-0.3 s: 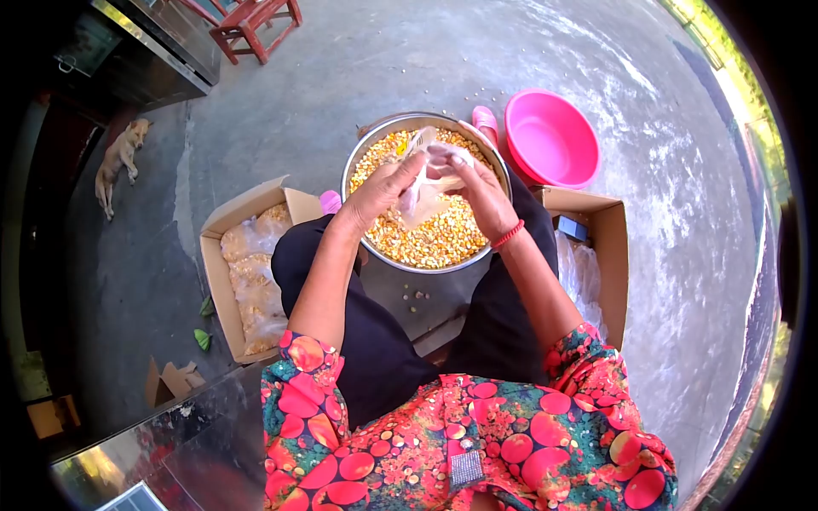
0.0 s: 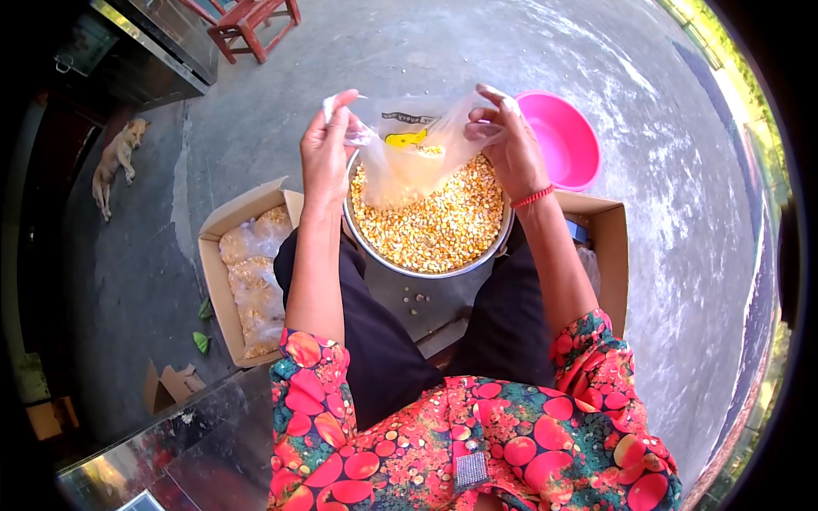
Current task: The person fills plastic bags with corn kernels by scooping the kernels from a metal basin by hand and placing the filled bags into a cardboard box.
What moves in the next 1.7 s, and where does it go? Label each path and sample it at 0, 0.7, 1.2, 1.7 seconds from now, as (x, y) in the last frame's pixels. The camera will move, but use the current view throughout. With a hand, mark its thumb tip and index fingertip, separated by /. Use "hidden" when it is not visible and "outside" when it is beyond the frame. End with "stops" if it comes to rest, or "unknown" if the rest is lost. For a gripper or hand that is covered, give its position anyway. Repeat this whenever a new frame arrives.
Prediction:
translucent plastic bag with corn kernels: (412, 156) (429, 168) (430, 167) (423, 172)
left hand: (350, 112)/(359, 100) (369, 150)/(346, 149) (390, 145)/(394, 150) (375, 136)/(382, 146)
right hand: (502, 104)/(478, 93) (509, 146)/(503, 128) (482, 160)/(470, 138) (459, 190)/(452, 160)

